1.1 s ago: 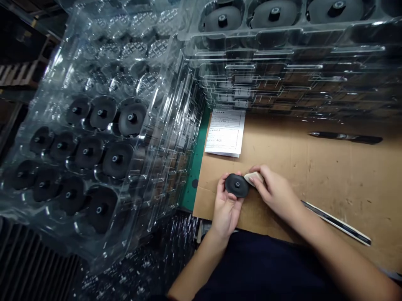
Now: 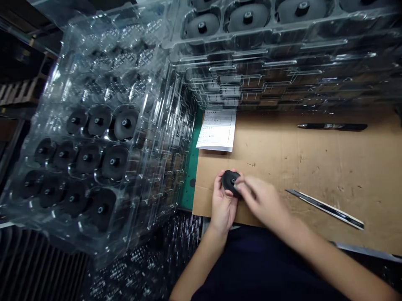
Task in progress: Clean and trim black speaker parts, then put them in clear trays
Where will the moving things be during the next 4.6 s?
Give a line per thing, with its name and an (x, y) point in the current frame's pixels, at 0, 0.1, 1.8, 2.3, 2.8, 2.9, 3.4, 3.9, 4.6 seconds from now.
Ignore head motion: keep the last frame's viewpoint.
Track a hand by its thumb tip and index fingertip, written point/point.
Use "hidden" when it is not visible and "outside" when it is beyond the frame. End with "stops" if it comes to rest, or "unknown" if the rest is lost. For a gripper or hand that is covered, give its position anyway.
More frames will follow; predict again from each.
black oval speaker part: (232, 181) (232, 182) (261, 205) (261, 220) (261, 236) (257, 218) (229, 190) (238, 187) (245, 212)
cream wedge sponge: (239, 182) (236, 193) (256, 235) (273, 222) (277, 179) (277, 174) (257, 192) (236, 213) (269, 214)
left hand: (231, 187)/(224, 171) (231, 186)/(224, 171) (272, 248)/(260, 196) unknown
right hand: (243, 184)/(237, 183) (242, 184)/(235, 184) (283, 251)/(265, 238) (286, 228)/(257, 222) (284, 227)/(252, 222) (280, 178)/(266, 169) (258, 195)/(256, 188) (250, 215)/(227, 198) (272, 222)/(254, 207)

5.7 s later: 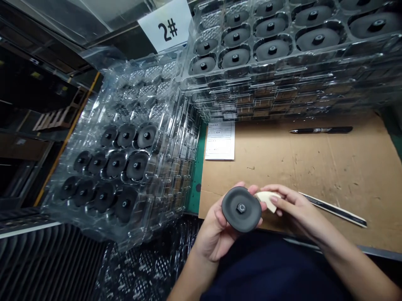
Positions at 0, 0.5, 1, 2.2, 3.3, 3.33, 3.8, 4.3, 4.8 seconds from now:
black oval speaker part: (241, 209) (241, 212) (232, 195) (237, 231) (90, 294) (93, 286) (101, 271) (101, 271) hidden
cream wedge sponge: (268, 200) (272, 192) (271, 199) (265, 183) stops
left hand: (223, 213)/(242, 187) (222, 212)/(240, 189) (214, 192)/(234, 182) (253, 241)/(223, 198) (112, 268)/(111, 261) (112, 262)/(110, 256) (127, 270)/(122, 264) (238, 236)/(242, 227) (236, 206)/(243, 195)
right hand: (269, 197)/(260, 192) (276, 190)/(266, 181) (274, 198)/(268, 192) (273, 224)/(263, 211) (246, 228)/(242, 219) (246, 228)/(242, 218) (253, 220)/(246, 213) (253, 188)/(246, 180) (252, 183)/(245, 179)

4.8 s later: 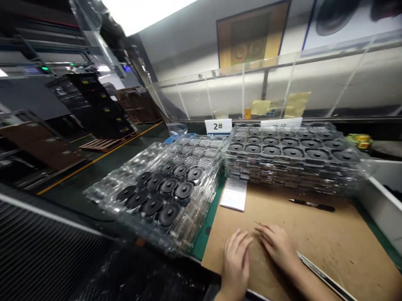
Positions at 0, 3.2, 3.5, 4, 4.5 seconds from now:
black oval speaker part: hidden outside (254, 286) (230, 226) (238, 226)
cream wedge sponge: (273, 241) (273, 241) (273, 241) (267, 243) (269, 268)
right hand: (261, 236)/(255, 231) outside/(260, 289) outside/(255, 256) (264, 241)/(260, 232) (265, 251)/(263, 253)

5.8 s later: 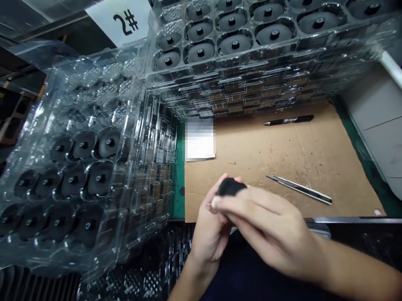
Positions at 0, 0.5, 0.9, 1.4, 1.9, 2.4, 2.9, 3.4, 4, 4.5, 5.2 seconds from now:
black oval speaker part: (231, 191) (232, 197) (233, 201) (234, 207) (236, 201) (234, 210) (239, 219) (241, 229) (248, 225) (238, 202) (238, 213)
cream wedge sponge: (215, 202) (230, 191) (223, 224) (283, 195) (282, 178) (224, 192) (249, 237) (259, 181) (235, 213) (221, 223) (235, 199)
right hand: (245, 218)/(224, 206) (245, 203)/(224, 199) (241, 219)/(219, 213) (286, 193)/(280, 186) (283, 175)/(277, 169) (246, 214)/(227, 205) (262, 235)/(239, 230) (263, 185)/(251, 178) (260, 226)/(237, 219) (246, 225)/(222, 217) (262, 212)/(247, 191)

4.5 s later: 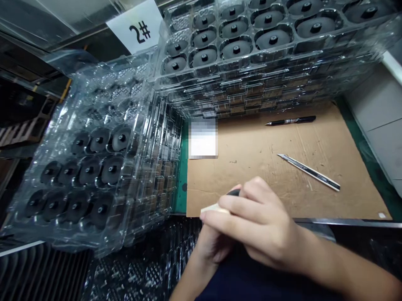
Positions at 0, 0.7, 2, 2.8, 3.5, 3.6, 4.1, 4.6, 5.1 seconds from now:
black oval speaker part: (234, 196) (233, 205) (236, 208) hidden (218, 195) (215, 197) (219, 195) (217, 194) (223, 194)
cream wedge sponge: (214, 209) (228, 189) (250, 169) (212, 207) (238, 196) (222, 215) (224, 217) (252, 181) (223, 202)
left hand: (221, 203)/(233, 186) (219, 209)/(227, 182) (217, 214)/(235, 187) unknown
right hand: (236, 212)/(216, 205) (253, 203)/(238, 182) (255, 174)/(244, 170) (233, 206)/(217, 202) (256, 207)/(241, 193) (249, 218)/(229, 204) (244, 212)/(227, 204) (255, 186)/(245, 181) (251, 209)/(234, 195)

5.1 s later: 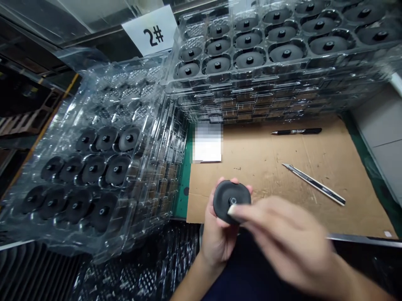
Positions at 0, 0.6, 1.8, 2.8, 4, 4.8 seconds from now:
black oval speaker part: (232, 201) (225, 200) (239, 208) (228, 194) (226, 197) (270, 207)
cream wedge sponge: (235, 212) (266, 243) hidden (251, 204) (251, 204) hidden
silver and black utility knife: (315, 184) (315, 184) (315, 184) (282, 210) (284, 219) (364, 188)
left hand: (233, 208)/(220, 181) (217, 218)/(218, 183) (227, 213)/(231, 185) (243, 204)/(202, 183) (240, 207)/(203, 190) (285, 226)/(247, 170)
right hand: (262, 220)/(246, 204) (263, 237)/(252, 240) (251, 198)/(243, 190) (282, 217)/(276, 206) (287, 226)/(279, 214) (302, 219)/(287, 192)

